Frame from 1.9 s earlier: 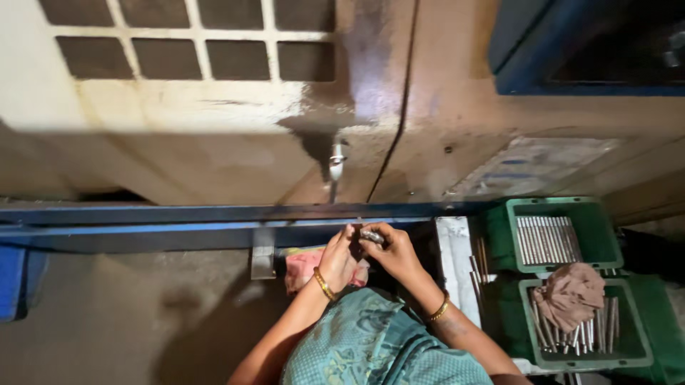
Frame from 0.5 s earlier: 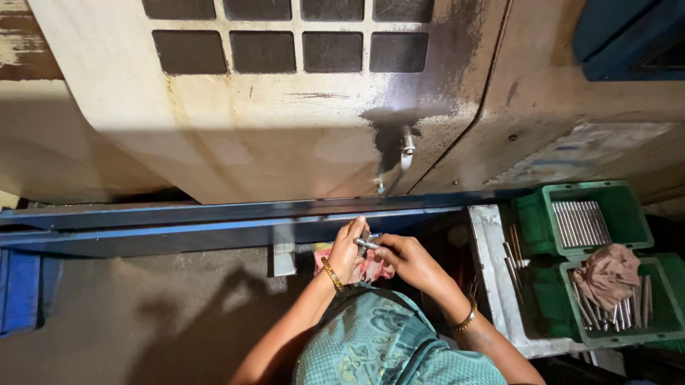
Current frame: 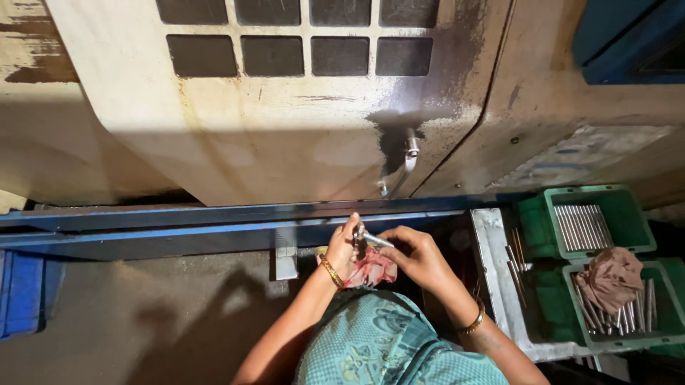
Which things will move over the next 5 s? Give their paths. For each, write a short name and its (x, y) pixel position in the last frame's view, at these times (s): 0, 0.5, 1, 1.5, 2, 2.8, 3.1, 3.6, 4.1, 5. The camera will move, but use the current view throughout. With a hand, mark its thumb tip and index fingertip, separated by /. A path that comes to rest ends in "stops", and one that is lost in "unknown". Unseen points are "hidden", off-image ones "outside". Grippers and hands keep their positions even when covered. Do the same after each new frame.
short machined steel pin: (377, 240) (368, 239) (370, 241) (377, 243) (413, 223) (504, 220) (533, 233) (533, 223) (537, 243) (619, 206)
small flat metal gauge: (359, 234) (363, 231) (367, 231) (367, 229) (381, 218) (483, 235) (512, 243) (520, 240) (527, 238) (527, 238)
left hand: (354, 216)/(359, 235) (357, 212)/(360, 234) (364, 211)/(365, 235) (362, 208)/(367, 228) (386, 202)/(386, 217) (487, 215)/(481, 208) (510, 225)/(506, 225) (526, 224)/(521, 221) (590, 248)/(577, 232) (586, 224)/(582, 223)
right hand: (381, 250)/(380, 238) (377, 247)/(377, 235) (379, 249)/(379, 239) (381, 252)/(381, 246) (416, 235)/(415, 227) (496, 232)/(496, 227) (517, 232)/(521, 231) (530, 223)/(526, 214) (530, 242)/(529, 233) (609, 206)/(614, 195)

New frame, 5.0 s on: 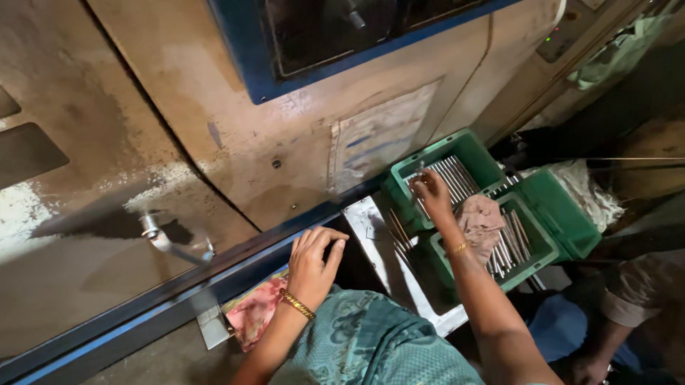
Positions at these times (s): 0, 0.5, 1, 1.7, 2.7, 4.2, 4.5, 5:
dusty pink cloth rag: (482, 225) (482, 225) (482, 225) (475, 227) (309, 264) (312, 259) (308, 234) (295, 256)
left hand: (342, 242)/(342, 240) (330, 242)/(331, 240) (341, 245)/(342, 243) (345, 253)/(345, 250) (246, 297)/(239, 285) (275, 265)/(277, 259) (262, 243)/(270, 241) (232, 308)/(245, 262)
right hand: (413, 180)/(414, 167) (411, 190)/(410, 183) (418, 188)/(422, 174) (483, 211)/(488, 219) (326, 255)/(320, 250) (367, 283)/(375, 262) (396, 287)/(405, 280) (383, 296)/(392, 294)

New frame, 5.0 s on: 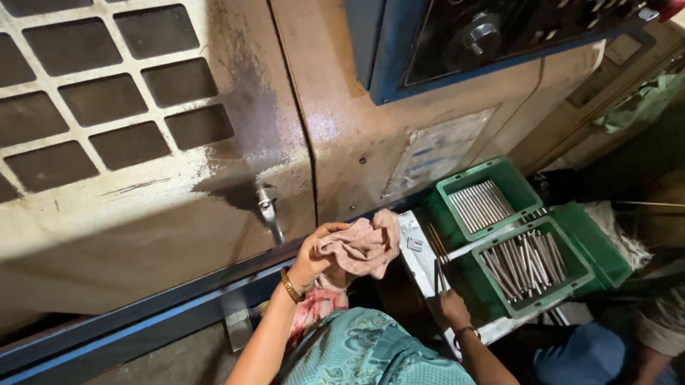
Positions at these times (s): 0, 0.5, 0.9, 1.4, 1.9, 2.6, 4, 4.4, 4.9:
dusty pink cloth rag: (360, 247) (329, 262) (286, 284) (179, 268) (262, 290) (271, 300) (389, 262) (420, 251) (437, 268)
long plain steel rod: (437, 278) (367, 215) (283, 249) (285, 314) (250, 253) (278, 262) (396, 213) (406, 231) (401, 228)
left hand: (341, 262)/(347, 229) (308, 275)/(315, 245) (288, 267)/(269, 249) (176, 245)/(153, 225) (263, 268)/(257, 261) (285, 292)/(270, 269) (387, 231)/(390, 234) (399, 243)/(391, 244) (395, 240)/(390, 252)
right hand: (438, 290)/(444, 291) (367, 260)/(367, 239) (304, 308)/(299, 293) (305, 338)/(308, 349) (280, 304)/(277, 283) (298, 273)/(296, 246) (392, 249)/(378, 241) (427, 235)/(417, 230) (453, 243)/(449, 262)

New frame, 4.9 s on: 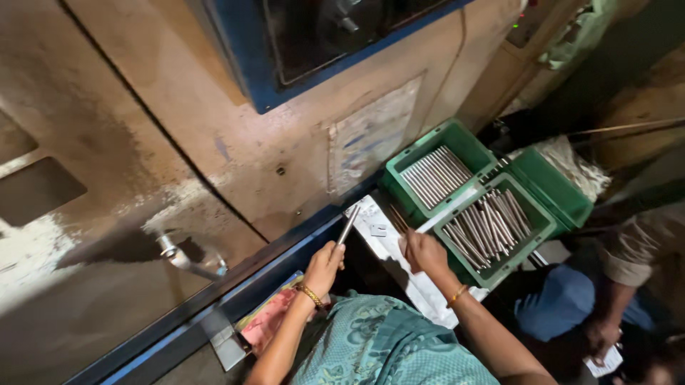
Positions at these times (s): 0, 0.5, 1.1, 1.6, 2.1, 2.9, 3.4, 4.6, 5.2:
dusty pink cloth rag: (387, 272) (409, 288) (409, 288) (409, 288) (409, 288) hidden hidden hidden hidden
long plain steel rod: (347, 230) (340, 228) (363, 215) (352, 222) (330, 247) (266, 284) (200, 296) (203, 215) (208, 219)
left hand: (342, 245)/(340, 258) (339, 244)/(340, 259) (333, 240)/(338, 230) (338, 249)/(345, 239) (332, 257)/(325, 243) (233, 281)/(238, 283) (174, 307)/(180, 300) (130, 258)/(117, 232) (177, 273)/(179, 267)
right hand: (407, 230)/(408, 250) (373, 240)/(370, 211) (371, 207)/(359, 219) (360, 208)/(352, 220) (332, 252)/(320, 241) (263, 290)/(260, 283) (226, 297)/(229, 282) (147, 242)/(140, 231) (180, 213)/(183, 237)

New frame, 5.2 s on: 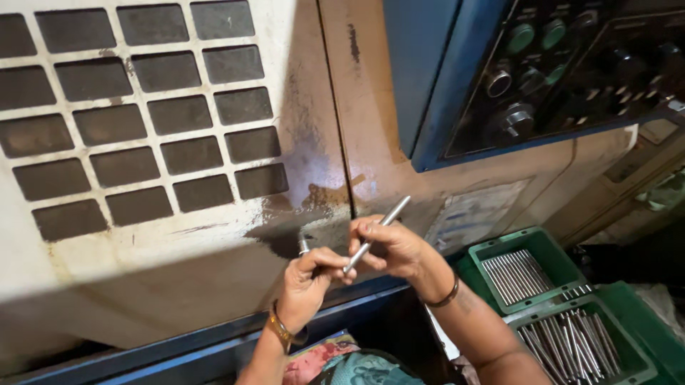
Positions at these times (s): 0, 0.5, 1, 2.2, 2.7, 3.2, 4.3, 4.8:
long plain steel rod: (377, 234) (372, 168) (343, 172) (357, 176) (358, 174) (357, 176) (356, 183) (357, 182)
left hand: (340, 267)/(345, 262) (299, 183)/(299, 157) (307, 173)/(292, 137) (312, 179)/(297, 142) (313, 177)/(300, 141) (315, 177)/(301, 143) (317, 177)/(302, 141) (316, 180)/(308, 146)
right hand: (364, 224)/(354, 242) (342, 160)/(350, 135) (323, 162)/(330, 135) (339, 162)/(339, 136) (339, 161)/(340, 138) (337, 162)/(340, 139) (333, 172)/(347, 149) (329, 175)/(342, 158)

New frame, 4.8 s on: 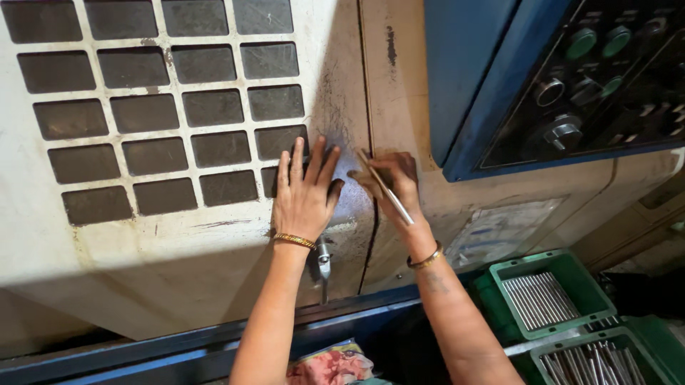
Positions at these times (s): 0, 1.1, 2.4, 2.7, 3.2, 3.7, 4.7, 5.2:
left hand: (343, 184)/(337, 148) (342, 192)/(330, 172) (331, 185)/(324, 183) (334, 185)/(325, 183) (333, 186)/(328, 182) (329, 198)/(331, 186) (348, 240)/(343, 216) (345, 242)/(343, 218)
right hand: (356, 179)/(372, 162) (375, 197)/(376, 181) (369, 196)/(369, 177) (368, 200)/(366, 176) (361, 200)/(365, 176) (372, 185)/(373, 159) stops

